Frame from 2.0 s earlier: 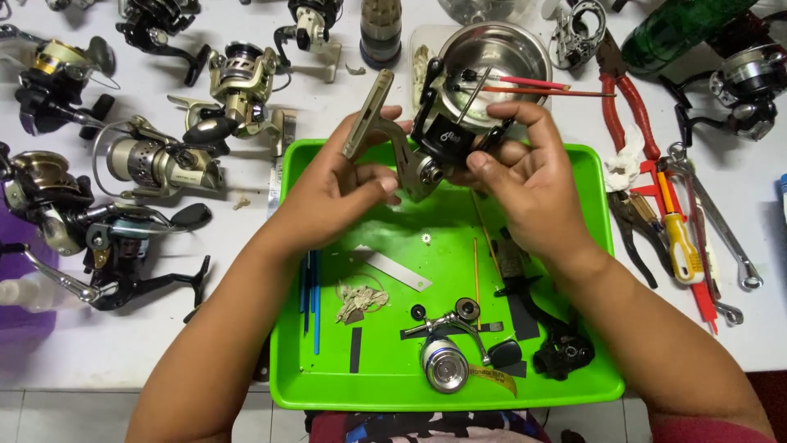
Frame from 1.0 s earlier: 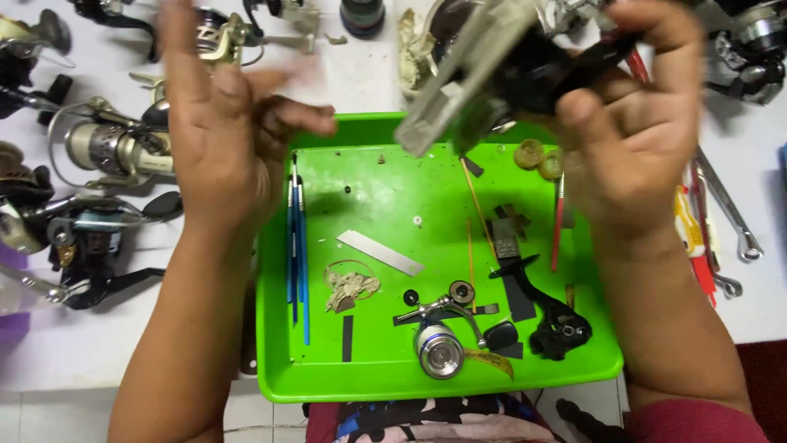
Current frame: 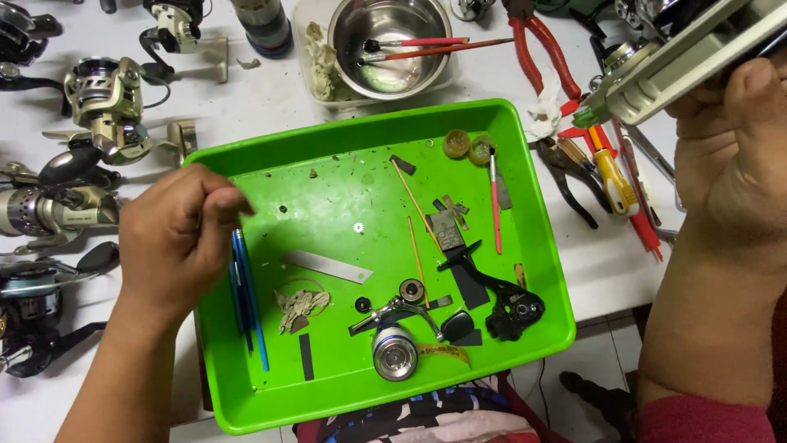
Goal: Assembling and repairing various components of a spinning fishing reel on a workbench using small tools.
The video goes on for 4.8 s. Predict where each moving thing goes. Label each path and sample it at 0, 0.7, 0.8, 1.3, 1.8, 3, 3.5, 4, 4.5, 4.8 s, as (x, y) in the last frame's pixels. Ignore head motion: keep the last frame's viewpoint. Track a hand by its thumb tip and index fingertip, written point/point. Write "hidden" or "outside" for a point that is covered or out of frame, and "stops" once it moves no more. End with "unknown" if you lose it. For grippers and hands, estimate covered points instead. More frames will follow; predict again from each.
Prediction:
black and silver spinning reel body: (695, 52) (541, 61) (526, 67) (476, 103) (468, 127) (470, 123) (476, 112) (472, 117) (486, 117) (495, 109)
left hand: (231, 191)/(241, 215) (304, 209)/(312, 180) (299, 206)/(313, 177) (284, 206)/(284, 201) (261, 202)/(233, 224) (255, 176)/(235, 211) (260, 182)/(245, 206) (259, 194)/(228, 215) (281, 206)/(222, 225) (263, 208)/(218, 230)
right hand: (746, 70)/(746, 62) (575, 96)/(621, 7) (558, 93)/(596, 8) (511, 108)/(536, 52) (500, 133)/(520, 83) (502, 132)/(512, 77) (510, 122)/(521, 67) (501, 117)/(512, 64) (516, 116)/(533, 57) (525, 114)/(547, 51)

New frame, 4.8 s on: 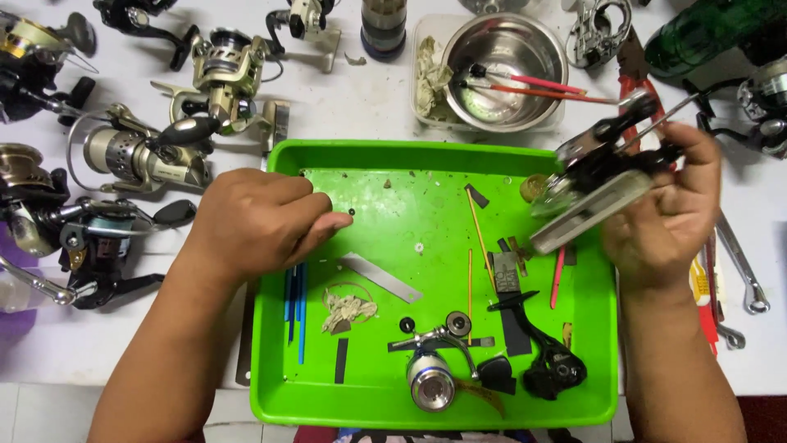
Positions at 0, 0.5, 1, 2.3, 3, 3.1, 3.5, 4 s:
black and silver spinning reel body: (599, 175) (653, 142) (663, 152) (465, 167) (401, 137) (399, 144) (399, 169) (387, 157)
left hand: (347, 216)/(298, 226) (340, 213)/(299, 233) (365, 230)/(318, 244) (424, 310)/(454, 92) (398, 265)/(326, 52) (396, 266)/(336, 62) (360, 273)/(332, 87) (350, 264)/(323, 87)
right hand: (635, 192)/(672, 132) (660, 170)/(718, 111) (669, 172)/(722, 109) (509, 179)/(511, 98) (447, 219)/(462, 155) (455, 189)/(477, 122) (466, 164)/(441, 154) (531, 226)/(534, 205)

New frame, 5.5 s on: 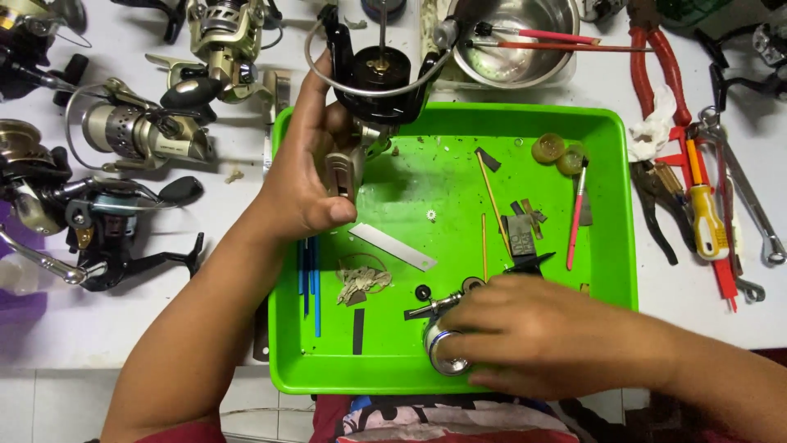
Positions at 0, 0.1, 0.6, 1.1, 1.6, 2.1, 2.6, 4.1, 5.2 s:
black and silver spinning reel body: (375, 98) (374, 96) (373, 99) (370, 96) (378, 104) (428, 171) (429, 178) (430, 179) (427, 159)
small white toothed washer: (430, 214) (430, 214) hidden hidden hidden hidden (494, 117) (490, 131) (502, 134)
left hand: (348, 209)/(335, 50) (346, 207)/(332, 49) (344, 211)/(335, 51) (338, 213)/(331, 49) (343, 216)/(348, 50) (373, 276)/(419, 119) (385, 273)/(418, 121) (381, 272)/(418, 124) (413, 280)/(405, 113)
right hand: (465, 377)/(443, 354) (483, 305)/(473, 289) (437, 211)/(436, 206) (437, 216)/(429, 206) (524, 158)/(511, 142) (530, 93)/(530, 56) (497, 119)/(500, 90) (488, 147)/(497, 137) (494, 149)/(503, 121)

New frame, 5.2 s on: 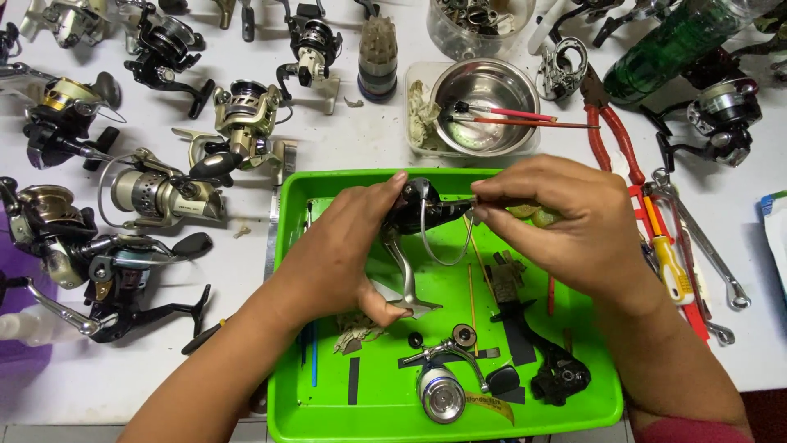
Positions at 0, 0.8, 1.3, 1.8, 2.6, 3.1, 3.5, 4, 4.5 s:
black and silver spinning reel body: (416, 219) (413, 224) (417, 227) (419, 235) (371, 175) (375, 180) (377, 183) (380, 183) (374, 188)
small white toothed washer: (473, 203) (474, 210) hidden hidden (379, 140) (384, 146) (386, 150) (390, 153) (384, 156)
silver spool with blue rim: (440, 394) (440, 394) (440, 394) (440, 394) (436, 387) (462, 355) (535, 186) (533, 191) (442, 286)
left hand: (405, 328)/(396, 182) (395, 328)/(399, 182) (401, 334)/(404, 188) (397, 332)/(409, 196) (362, 284)/(328, 141) (359, 289)/(332, 145) (356, 293)/(336, 148) (354, 297)/(338, 149) (349, 301)/(333, 160)
right hand: (470, 212)/(476, 190) (472, 223)/(476, 193) (467, 234)/(466, 207) (448, 235)/(455, 219) (472, 409)/(432, 409) (488, 378)/(466, 331) (570, 168)/(557, 171) (565, 176)/(548, 176) (443, 314)/(443, 286)

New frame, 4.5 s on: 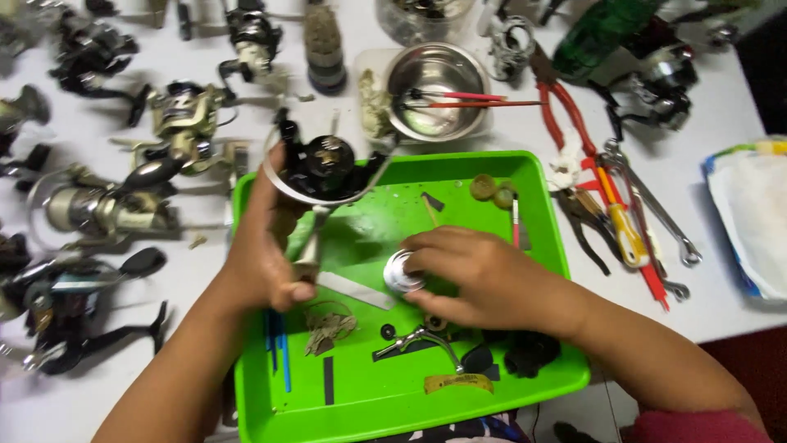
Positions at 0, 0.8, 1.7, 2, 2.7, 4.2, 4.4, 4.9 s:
black and silver spinning reel body: (323, 178) (324, 178) (324, 174) (326, 175) (330, 177) (358, 195) stops
small white toothed washer: (331, 145) (327, 143) (326, 143) (328, 147) (333, 148) (369, 169) stops
pink-handled grease brush: (515, 224) (522, 239) (565, 195) (551, 195) (595, 176) (462, 179) (482, 171) (443, 197)
left hand: (309, 296)/(279, 153) (309, 290)/(295, 141) (309, 291)/(294, 141) (308, 293)/(296, 143) (312, 297)/(296, 148) (342, 306)/(320, 151) stops
right hand: (408, 299)/(405, 271) (529, 237)/(519, 232) (538, 195)/(544, 189) (525, 199)/(532, 190) (561, 181)/(571, 175) (427, 186)/(439, 172) (446, 172)/(463, 159) (414, 179)/(405, 187)

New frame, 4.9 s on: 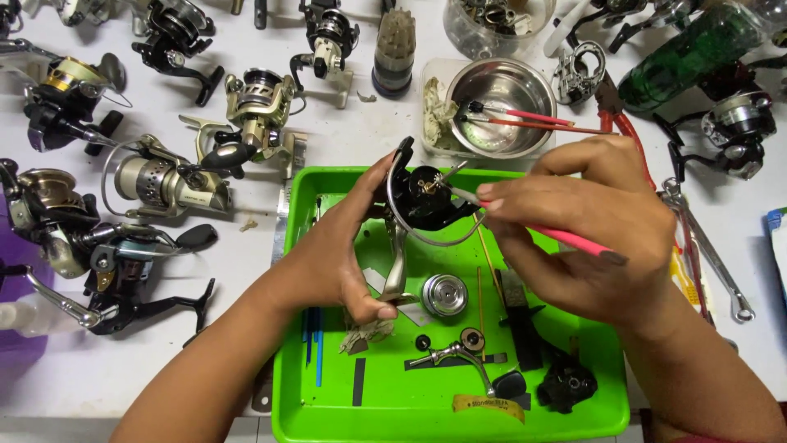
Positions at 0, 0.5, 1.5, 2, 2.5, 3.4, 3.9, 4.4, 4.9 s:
black and silver spinning reel body: (424, 209) (425, 224) (431, 225) (425, 214) (416, 201) (417, 201) (422, 205) (425, 211) (413, 205)
small white toothed washer: (439, 181) (442, 196) (447, 202) (441, 188) (441, 178) (443, 180) (443, 183) (440, 188) (424, 182)
pink-handled grease brush: (541, 229) (560, 132) (543, 145) (561, 175) (556, 228) (541, 232) (560, 207) (564, 173) outside
left hand: (395, 316)/(391, 159) (369, 334)/(397, 175) (384, 336)/(409, 175) (392, 325)/(396, 165) (405, 311)/(390, 150) (404, 317)/(388, 154) (403, 325)/(390, 156) (392, 330)/(388, 161) (379, 331)/(382, 162)
right hand: (496, 202)/(488, 210) (538, 154)/(554, 130) (536, 166)/(548, 140) (519, 191)/(539, 179) (513, 211)/(547, 213) (498, 211)/(520, 217) (512, 198)/(535, 195) (527, 185)/(553, 175) (756, 154)/outside

